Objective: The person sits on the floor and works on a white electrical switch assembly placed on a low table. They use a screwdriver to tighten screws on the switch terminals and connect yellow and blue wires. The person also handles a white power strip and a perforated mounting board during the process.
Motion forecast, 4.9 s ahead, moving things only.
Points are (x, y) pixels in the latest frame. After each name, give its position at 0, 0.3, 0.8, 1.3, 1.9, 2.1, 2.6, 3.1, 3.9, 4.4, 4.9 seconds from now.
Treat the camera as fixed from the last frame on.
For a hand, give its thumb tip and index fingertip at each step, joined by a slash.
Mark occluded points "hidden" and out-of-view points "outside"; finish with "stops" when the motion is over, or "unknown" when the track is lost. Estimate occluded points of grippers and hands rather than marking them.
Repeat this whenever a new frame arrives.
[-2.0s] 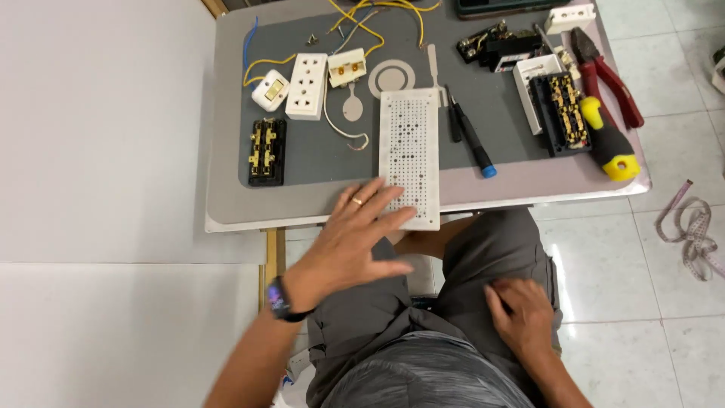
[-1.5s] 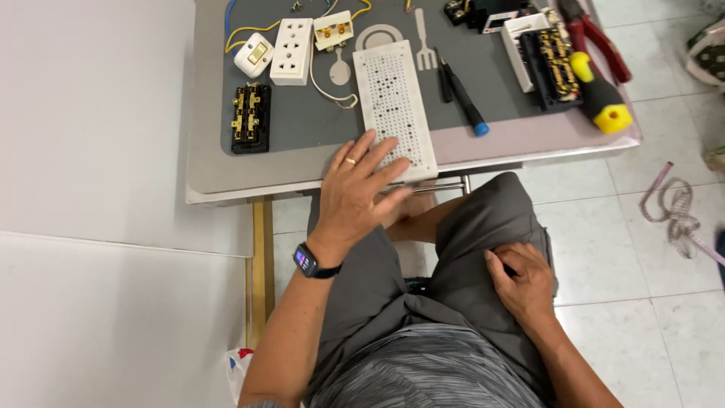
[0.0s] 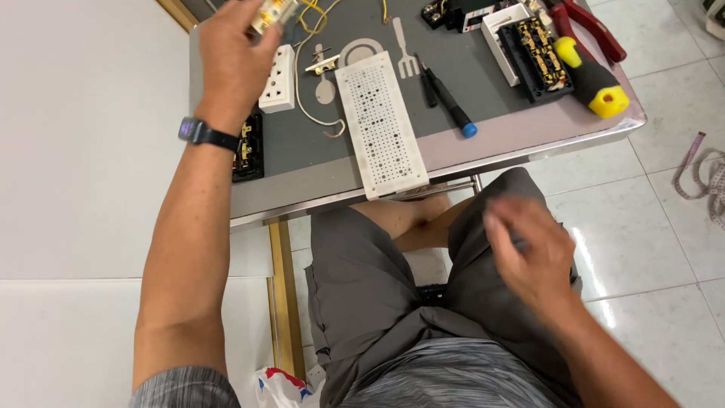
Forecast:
white fuse holder with yellow and blue wires: (273, 12) (270, 11) (387, 128) (389, 130) (391, 132) (392, 132) (396, 140) (396, 138) (391, 134) (396, 141) (395, 141)
black screwdriver with blue cap: (449, 100) (453, 105) (500, 98) (456, 163) (452, 154) (450, 154) (445, 149) (443, 153) (453, 114) stops
large yellow and black screwdriver: (583, 68) (583, 68) (583, 68) (583, 68) (583, 68) (583, 68) (583, 68) (583, 68) (583, 68) (605, 52) (710, 196)
left hand: (276, 26)/(282, 1) (280, 31)/(259, 3) (389, 139)/(380, 125) (390, 145)/(387, 114) (392, 143)/(390, 115) (391, 144)/(390, 115) (391, 152)/(397, 124) (394, 148)/(397, 122) (391, 147)/(389, 121) (403, 151)/(401, 130) (399, 153)/(399, 127)
right hand: (494, 217)/(491, 208) (456, 129)/(478, 106) (517, 118)/(522, 112) (477, 182)/(483, 168) (471, 168)/(478, 157) (467, 169)/(476, 156) (455, 157)/(470, 147) (454, 159)/(462, 152) (558, 123)/(573, 99) (602, 90)/(636, 64) outside/(723, 229)

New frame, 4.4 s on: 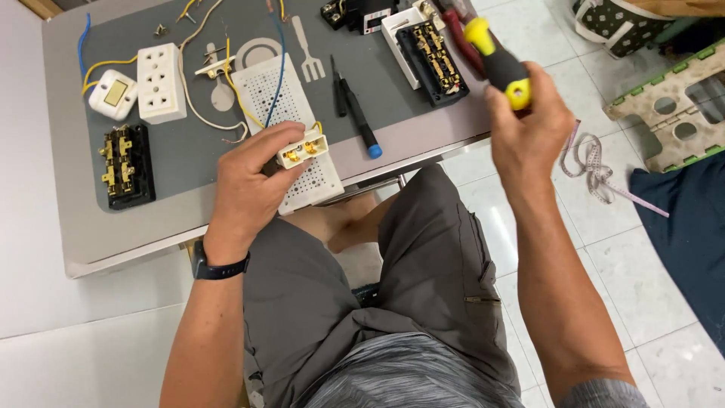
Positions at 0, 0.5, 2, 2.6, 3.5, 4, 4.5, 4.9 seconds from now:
large yellow and black screwdriver: (492, 53) (584, 176) (466, 208) (457, 214) (422, 201) (467, 224) (460, 212) (463, 212)
right hand: (493, 89)/(518, 65) (623, 195)/(595, 204) (503, 242)/(536, 202) (492, 253)/(529, 216) (457, 246)/(482, 201) (504, 281)/(534, 237) (497, 260)/(526, 220) (502, 260)/(532, 217)

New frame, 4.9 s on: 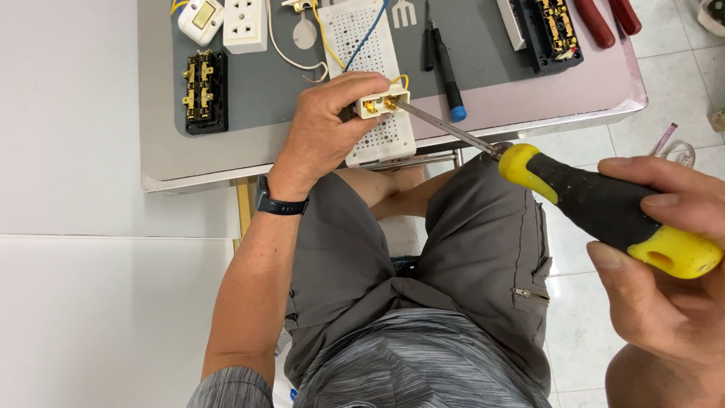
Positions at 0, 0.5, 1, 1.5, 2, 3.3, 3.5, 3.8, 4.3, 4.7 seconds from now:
white fuse holder with yellow and blue wires: (383, 103) (383, 103) (383, 103) (381, 101) (378, 97) (375, 90) (374, 91) (376, 108) (371, 100) (365, 103)
large yellow and black screwdriver: (565, 188) (564, 186) (549, 173) (553, 167) (602, 243) (605, 53) stops
small thin black screwdriver: (428, 44) (428, 44) (428, 44) (428, 44) (428, 44) (428, 44) (428, 44) (428, 44) (428, 44) (428, 64)
left hand: (386, 119)/(390, 84) (386, 119)/(390, 85) (386, 119)/(391, 88) (386, 116)/(388, 87) (378, 110)/(383, 80) (378, 107)/(379, 71) (378, 106)/(379, 73) (380, 117)/(381, 90) (380, 113)/(379, 81) (370, 111)/(370, 85)
right hand: (597, 250)/(656, 206) (593, 248)/(650, 203) (588, 237)/(627, 192) (576, 231)/(642, 169) (639, 306)/outside (599, 93)/(638, 49) (644, 77)/(656, 61) (465, 95)/(484, 58) (448, 86)/(460, 57) (419, 50)/(427, 55)

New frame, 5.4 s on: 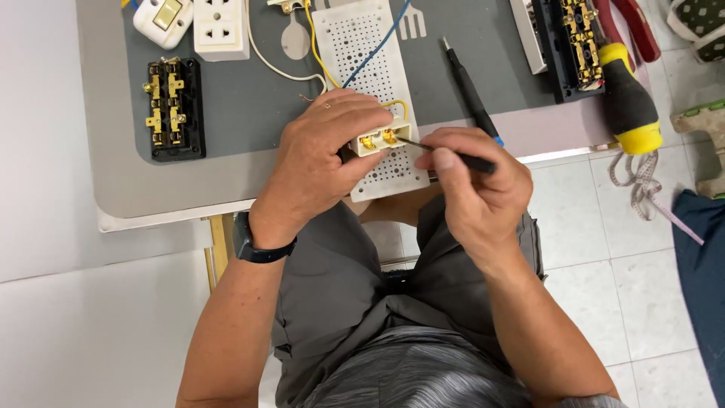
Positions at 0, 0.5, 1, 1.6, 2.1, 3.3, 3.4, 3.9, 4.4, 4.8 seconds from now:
small thin black screwdriver: (455, 156) (458, 152) (460, 151) (460, 136) (459, 138) (458, 147) (456, 148) (449, 149) (453, 148) (451, 157)
right hand: (444, 148)/(435, 144) (450, 145)/(439, 139) (450, 146)/(440, 138) (449, 128)/(440, 129) (444, 126)/(436, 130) (447, 138)/(439, 140) (443, 138)/(436, 142) (410, 142)/(421, 141) (417, 142)/(428, 143) (412, 147)/(422, 147)

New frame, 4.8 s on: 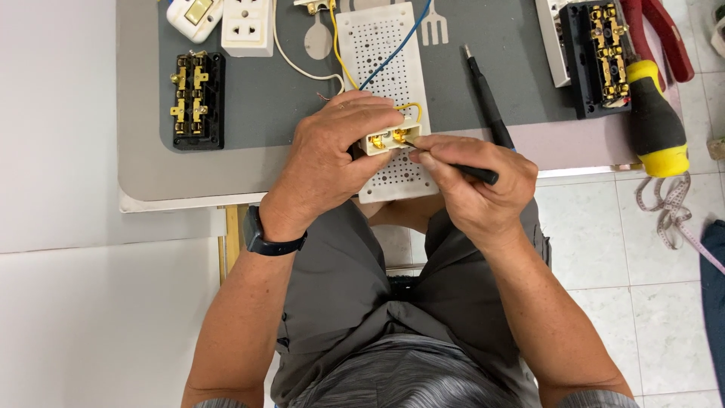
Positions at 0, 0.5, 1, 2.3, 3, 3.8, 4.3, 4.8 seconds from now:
small thin black screwdriver: (460, 165) (493, 149) (451, 159) (442, 131) (454, 124) (448, 154) (441, 180) (432, 168)
right hand: (421, 153)/(432, 154) (453, 139)/(460, 144) (414, 147)/(419, 141) (401, 134)/(404, 132) (412, 125)/(415, 129) (407, 152)/(411, 150) (408, 168)/(406, 167) (396, 159)/(394, 160)

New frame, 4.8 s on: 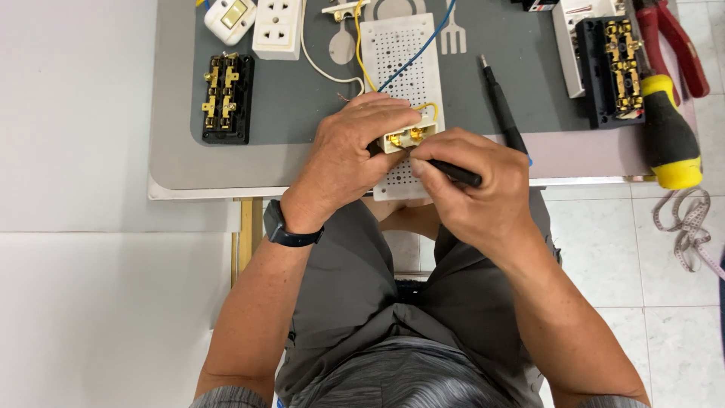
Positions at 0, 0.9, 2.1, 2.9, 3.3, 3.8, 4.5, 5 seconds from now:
white fuse holder with yellow and blue wires: (410, 136) (410, 136) (405, 133) (414, 143) (428, 133) (428, 127) (424, 123) (419, 136)
small thin black screwdriver: (446, 168) (449, 167) (524, 183) (453, 159) (475, 154) (468, 148) (468, 154) (461, 155)
white fuse holder cover: (344, 9) (344, 9) (344, 9) (344, 9) (352, 6) outside (397, 70) (423, 123)
left hand: (411, 145)/(422, 116) (409, 147)/(422, 115) (416, 151)/(417, 114) (363, 90)/(357, 39) (328, 19)/(321, 27) (315, 8)/outside (383, 96)/(405, 36) (412, 143)/(441, 111)
right hand: (413, 158)/(410, 159) (416, 158)/(415, 158) (495, 163)/(481, 171) (414, 160)/(425, 133) (422, 146)/(433, 123) (426, 141)/(437, 110) (428, 143)/(441, 109) (424, 145)/(435, 115)

